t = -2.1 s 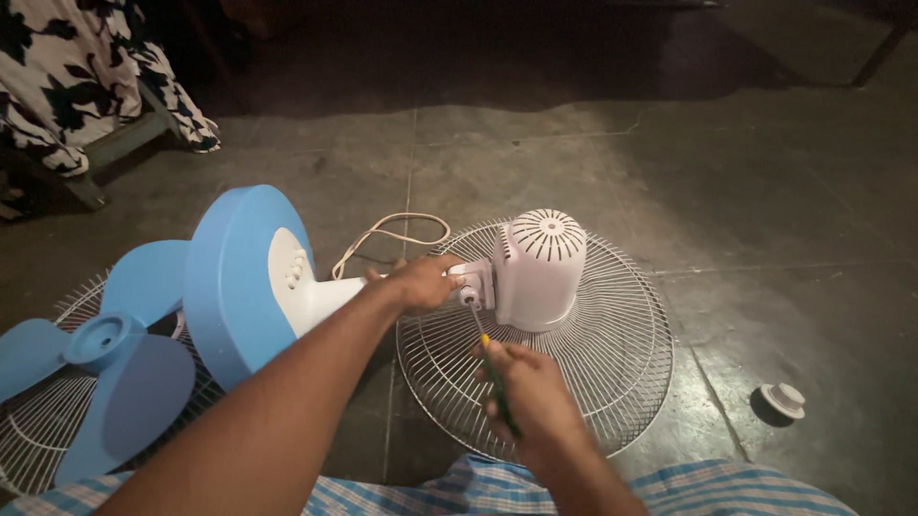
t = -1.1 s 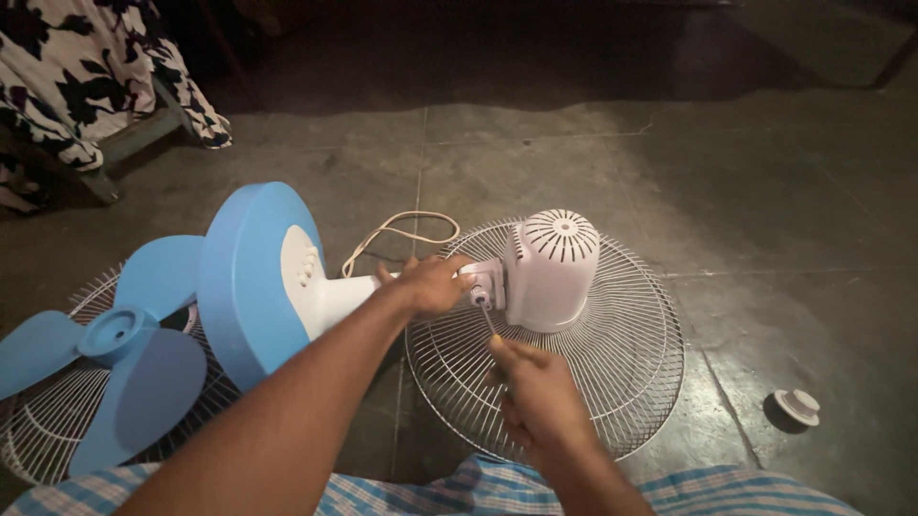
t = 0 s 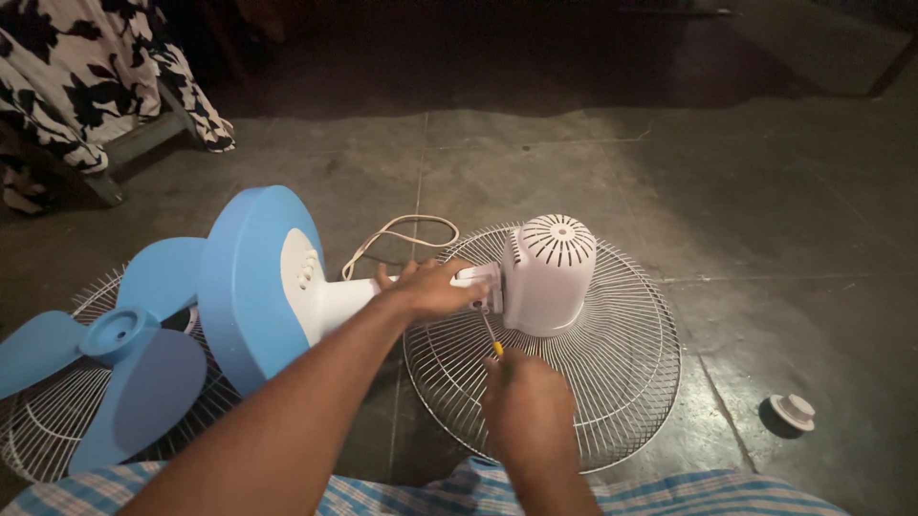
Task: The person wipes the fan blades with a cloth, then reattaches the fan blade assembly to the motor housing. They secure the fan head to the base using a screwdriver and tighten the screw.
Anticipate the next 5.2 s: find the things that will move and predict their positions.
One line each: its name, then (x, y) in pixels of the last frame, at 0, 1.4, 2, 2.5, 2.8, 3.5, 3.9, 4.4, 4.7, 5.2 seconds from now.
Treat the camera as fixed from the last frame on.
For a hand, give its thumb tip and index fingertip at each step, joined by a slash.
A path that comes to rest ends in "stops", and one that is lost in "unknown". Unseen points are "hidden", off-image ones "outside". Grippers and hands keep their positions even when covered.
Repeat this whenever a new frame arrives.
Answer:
green and yellow screwdriver: (499, 353) (492, 383) (503, 380) (497, 374) (505, 378) (502, 371) (495, 362) (503, 377) (508, 374) (491, 374)
right hand: (488, 358)/(501, 369) (495, 363)/(475, 376) (519, 349)/(485, 372) (473, 369)/(495, 372) (511, 359)/(491, 375) (478, 370)/(496, 379) (490, 366)/(489, 377) (510, 357)/(490, 375) (502, 356)/(489, 358) (474, 382)/(489, 374)

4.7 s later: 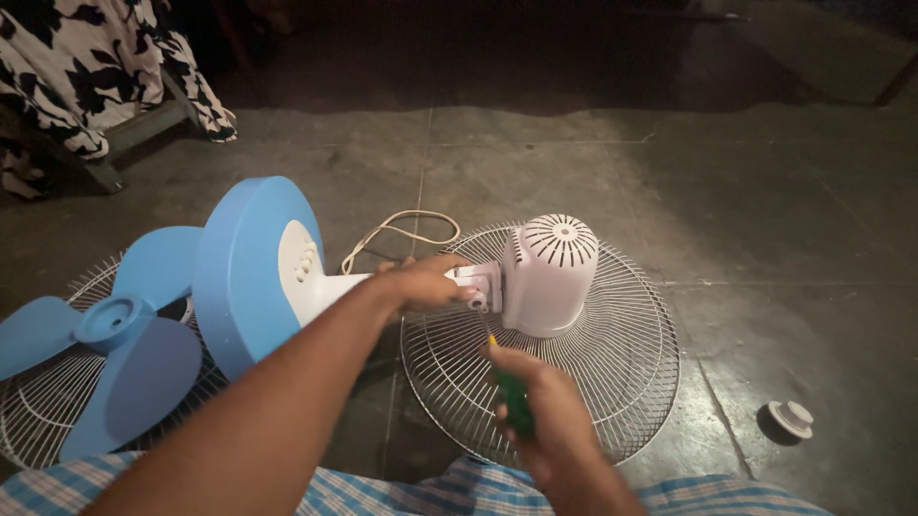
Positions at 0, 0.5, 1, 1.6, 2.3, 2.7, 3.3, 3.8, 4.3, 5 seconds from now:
left hand: (476, 297)/(471, 272) (485, 293)/(466, 270) (475, 294)/(471, 271) (486, 296)/(468, 267) (477, 280)/(474, 282) (483, 295)/(469, 267) (466, 284)/(469, 278) (478, 296)/(468, 266) (459, 285)/(470, 273) (445, 306)/(463, 265)
right hand: (501, 354)/(487, 356) (471, 380)/(486, 372) (493, 363)/(471, 369) (467, 367)/(495, 360) (476, 362)/(496, 345) (518, 354)/(478, 357) (483, 368)/(500, 354) (495, 352)/(471, 353) (506, 356)/(476, 367) (484, 355)/(490, 369)

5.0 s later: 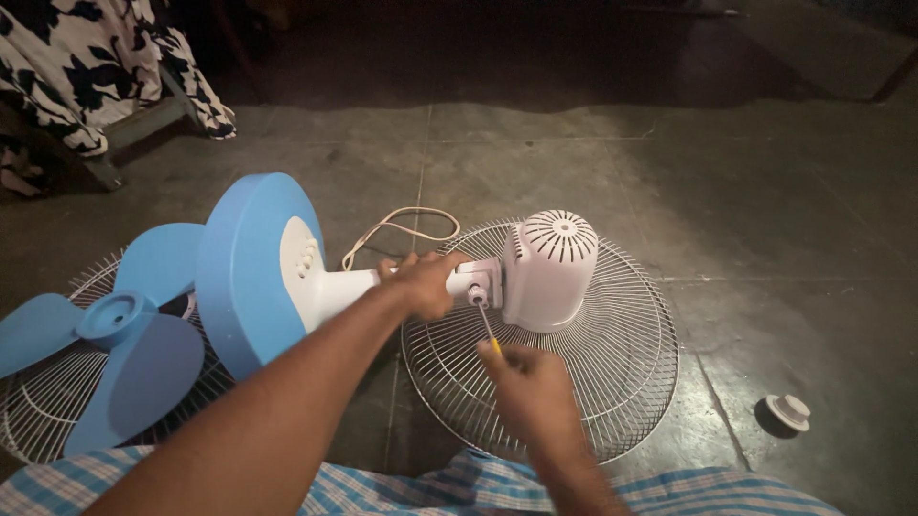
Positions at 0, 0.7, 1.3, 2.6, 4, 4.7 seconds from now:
green and yellow screwdriver: (499, 354) (501, 349) (505, 366) (496, 371) (502, 306) (553, 386)
left hand: (448, 302)/(466, 261) (440, 310)/(465, 259) (439, 312)/(466, 261) (439, 310)/(465, 257) (457, 321)/(466, 257) (450, 359)/(478, 289)
right hand: (487, 350)/(493, 364) (503, 346)/(512, 342) (492, 355)/(504, 356) (496, 343)/(466, 346) (474, 285)/(474, 313) (552, 404)/(536, 375)

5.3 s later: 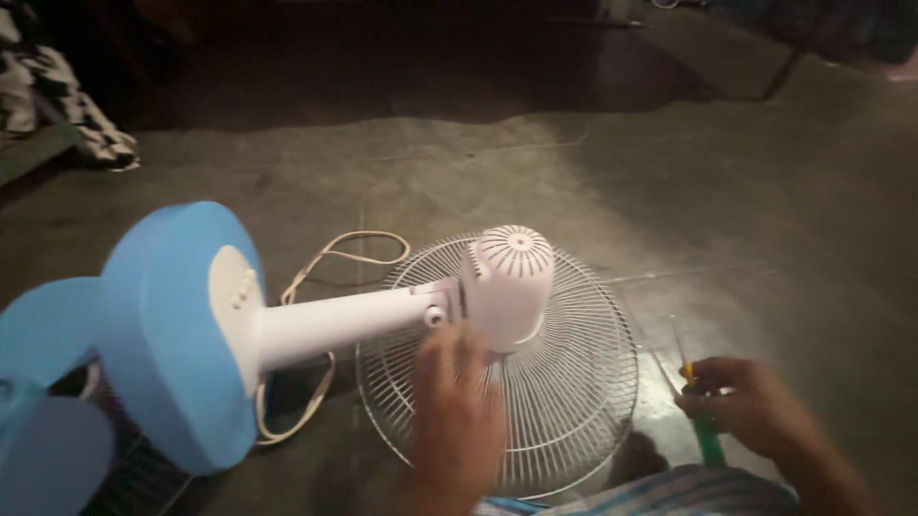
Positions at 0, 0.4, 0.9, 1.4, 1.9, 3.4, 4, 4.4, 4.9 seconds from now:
green and yellow screwdriver: (696, 393) (710, 392) (697, 415) stops
left hand: (486, 386)/(481, 330) (694, 390)/(693, 381) (715, 436)/(699, 411) (588, 403)/(585, 372) (399, 330)/(399, 305) (404, 334)/(404, 310) (421, 342)/(414, 311) (415, 341)/(408, 321) (418, 342)/(414, 314)
right hand: (673, 393)/(682, 375) (699, 390)/(712, 380) (693, 422)/(715, 424) (696, 375)/(727, 378) (443, 321)/(435, 341) (414, 334)/(423, 300) (429, 325)/(433, 311) (421, 322)/(431, 305) (426, 321)/(424, 325)

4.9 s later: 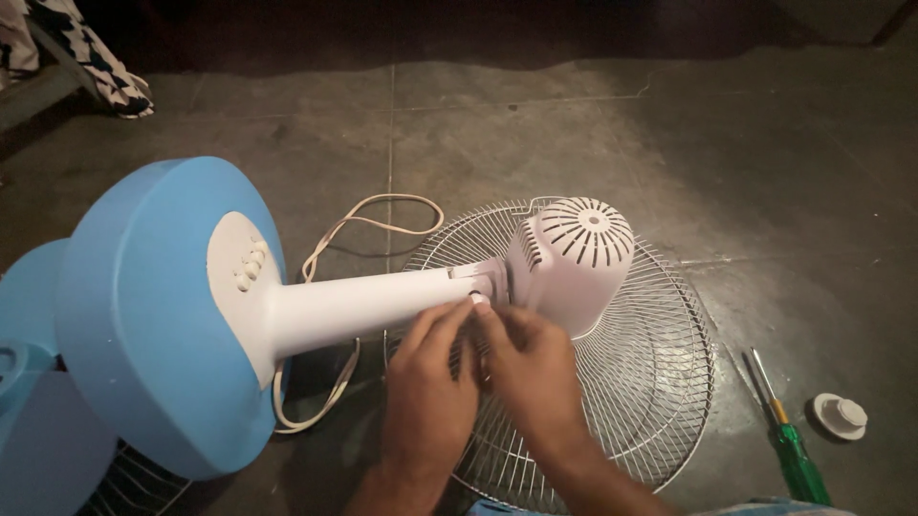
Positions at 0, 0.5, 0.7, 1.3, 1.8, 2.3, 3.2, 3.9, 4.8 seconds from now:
left hand: (471, 336)/(467, 302) (475, 357)/(465, 316) (453, 322)/(452, 295) (471, 340)/(460, 304) (467, 334)/(462, 299) (469, 347)/(466, 326) (469, 345)/(454, 321) (455, 356)/(452, 316) (466, 357)/(451, 321)
right hand: (480, 310)/(474, 313) (471, 321)/(478, 293) (492, 308)/(472, 321) (478, 329)/(479, 298) (476, 319)/(478, 310) (471, 331)/(474, 295) (474, 327)/(485, 298) (464, 330)/(470, 301) (468, 333)/(480, 296)

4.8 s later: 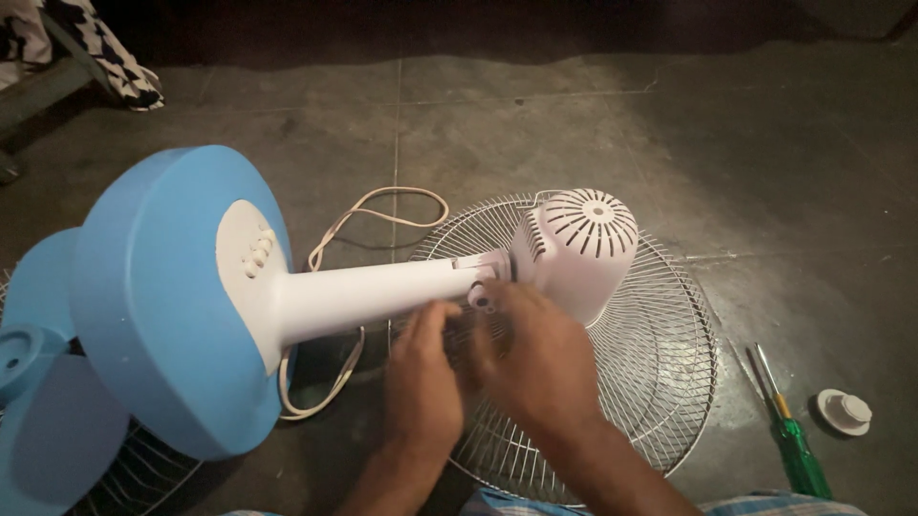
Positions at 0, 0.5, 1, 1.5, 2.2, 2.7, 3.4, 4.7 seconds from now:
left hand: (472, 344)/(458, 309) (471, 343)/(464, 291) (474, 339)/(459, 291) (457, 338)/(461, 295) (477, 335)/(470, 289) (474, 348)/(458, 298) (468, 335)/(460, 299) (489, 276)/(483, 256)

